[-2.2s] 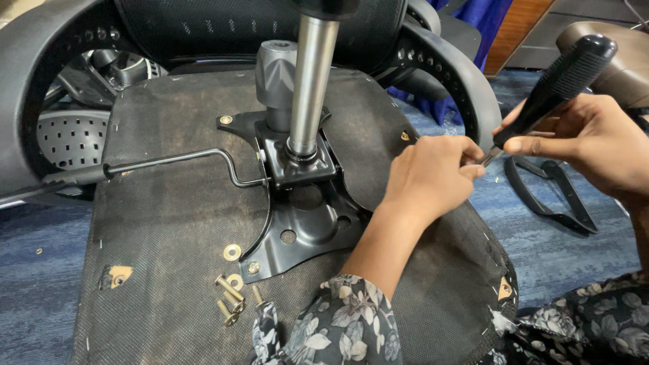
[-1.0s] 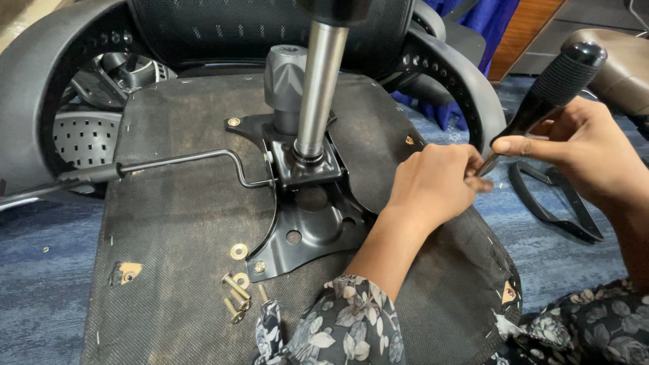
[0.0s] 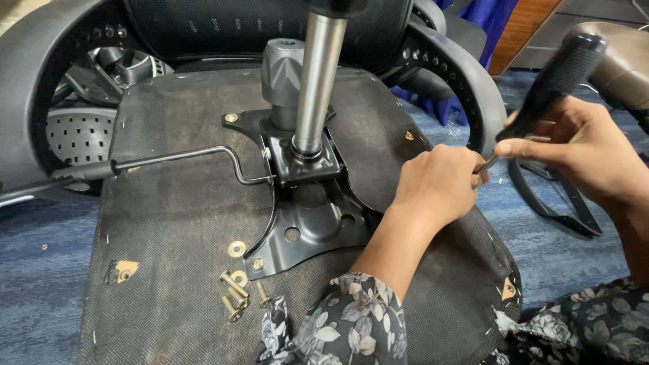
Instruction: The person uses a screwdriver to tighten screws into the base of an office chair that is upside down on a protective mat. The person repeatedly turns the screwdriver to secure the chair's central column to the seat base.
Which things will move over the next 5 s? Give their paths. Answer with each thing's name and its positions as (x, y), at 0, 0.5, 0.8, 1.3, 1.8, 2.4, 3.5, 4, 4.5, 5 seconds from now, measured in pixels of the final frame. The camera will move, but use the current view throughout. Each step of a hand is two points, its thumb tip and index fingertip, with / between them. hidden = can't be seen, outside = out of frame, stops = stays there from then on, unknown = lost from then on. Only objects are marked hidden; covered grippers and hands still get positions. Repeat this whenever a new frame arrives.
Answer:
black-handled screwdriver: (538, 101) (544, 100) (543, 102) (541, 105) (540, 99) (528, 97) (512, 102) (524, 97) (538, 107) (531, 103)
left hand: (479, 179)/(482, 175) (484, 173)/(480, 168) (483, 176)/(481, 172) (481, 177)/(480, 174) (475, 179)/(477, 173) (470, 180)/(473, 174) (456, 195)/(454, 183) (453, 201)/(461, 182) (455, 198)/(463, 186) (446, 207)/(462, 185)
right hand: (507, 147)/(510, 125) (516, 150)/(505, 119) (516, 152)/(506, 124) (510, 153)/(508, 129) (506, 151)/(509, 128) (494, 146)/(500, 121) (491, 150)/(481, 129) (502, 142)/(494, 121) (504, 156)/(500, 136) (509, 147)/(495, 126)

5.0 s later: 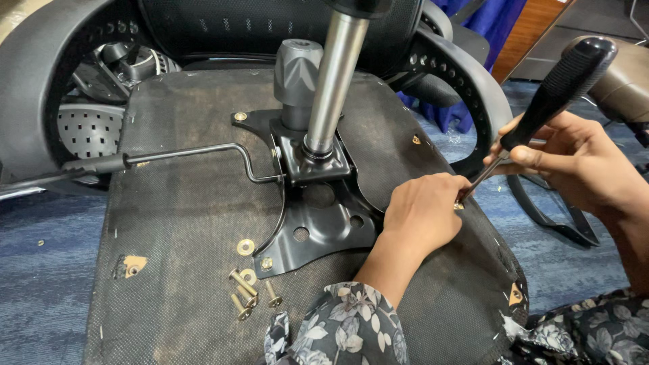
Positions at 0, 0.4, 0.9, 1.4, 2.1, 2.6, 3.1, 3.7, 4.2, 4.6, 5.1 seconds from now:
left hand: (452, 211)/(468, 190) (455, 207)/(468, 189) (452, 207)/(465, 195) (455, 209)/(468, 198) (455, 197)/(469, 188) (465, 190)/(467, 187) stops
right hand: (516, 155)/(503, 133) (518, 153)/(501, 131) (515, 161)/(504, 138) (520, 152)/(515, 125) (510, 154)/(509, 126) (512, 152)/(515, 123) (516, 155)/(515, 128) (510, 154)/(510, 129) (514, 156)/(515, 131) (517, 154)/(511, 131) (525, 153)/(502, 132)

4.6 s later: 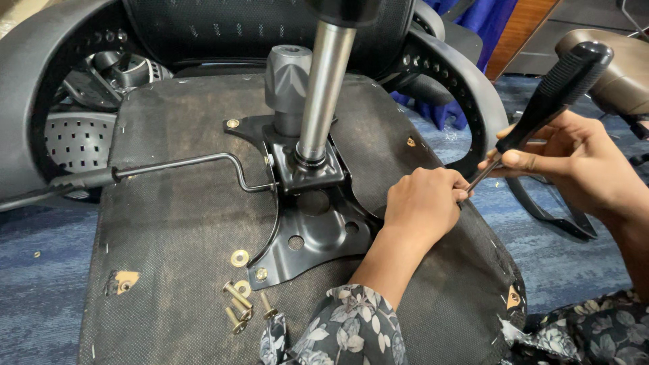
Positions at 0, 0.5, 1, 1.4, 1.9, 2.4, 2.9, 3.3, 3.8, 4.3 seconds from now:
black-handled screwdriver: (538, 114) (541, 111) (534, 108) (537, 109) (534, 108) (524, 106) (529, 106) stops
right hand: (512, 155)/(506, 133) (520, 154)/(497, 134) (520, 134)/(504, 116) (526, 136)/(511, 112) (519, 136)/(512, 112) (514, 142)/(497, 110) (521, 136)/(513, 111) (518, 136)/(510, 114) (518, 142)/(506, 114) (514, 137)/(503, 112)

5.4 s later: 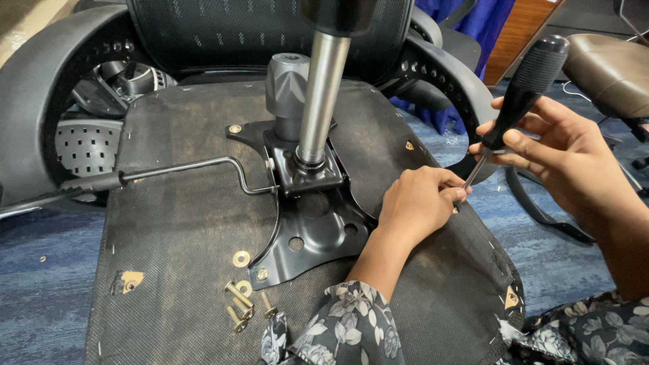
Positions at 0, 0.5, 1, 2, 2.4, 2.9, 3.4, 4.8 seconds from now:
black-handled screwdriver: (515, 106) (525, 113) (521, 110) (514, 105) (525, 110) (516, 106) (512, 106) (530, 113)
right hand: (510, 137)/(496, 103) (513, 135)/(507, 112) (520, 130)/(507, 106) (517, 123)/(504, 106) (512, 125)/(507, 114) (514, 123)/(497, 105) (515, 123)/(495, 105) (557, 107)/(521, 124)

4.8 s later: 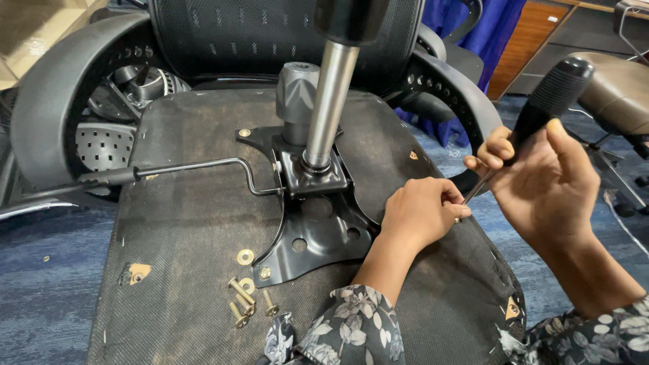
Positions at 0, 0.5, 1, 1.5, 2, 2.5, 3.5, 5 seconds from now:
black-handled screwdriver: (529, 124) (503, 126) (504, 125) (529, 128) (528, 125) (530, 124) (516, 125) (518, 123)
right hand: (555, 119)/(521, 134) (537, 105)/(487, 142) (550, 108)/(499, 149) (550, 100)/(515, 147) (580, 65)/(569, 62) (591, 70)/(576, 67) (553, 69)/(556, 70) (557, 67)/(557, 71)

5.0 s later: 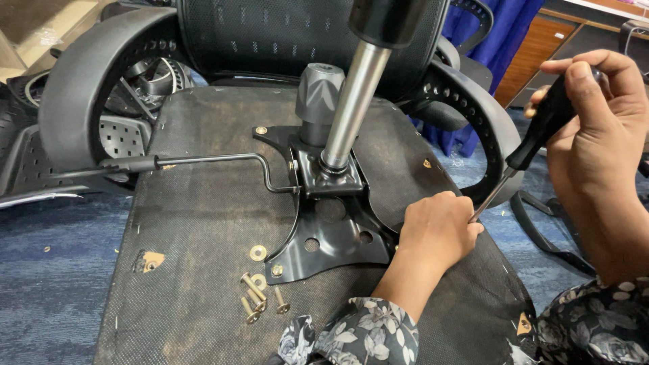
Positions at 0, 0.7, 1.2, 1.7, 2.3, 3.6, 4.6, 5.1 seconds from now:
black-handled screwdriver: (537, 134) (534, 136) (529, 134) (543, 139) (541, 138) (545, 145) stops
left hand: (483, 227)/(465, 222) (482, 226)/(464, 219) (481, 225)/(464, 221) (481, 224)/(465, 219) (479, 230)/(466, 223) (480, 232)/(463, 226) (468, 238)/(468, 228) (474, 226)/(462, 226)
right hand: (580, 81)/(580, 84) (565, 83)/(574, 81) (564, 85)/(567, 74) (594, 90)/(596, 81) (601, 93)/(586, 76) (579, 115)/(599, 79) (601, 119)/(618, 74) (577, 134)/(612, 80)

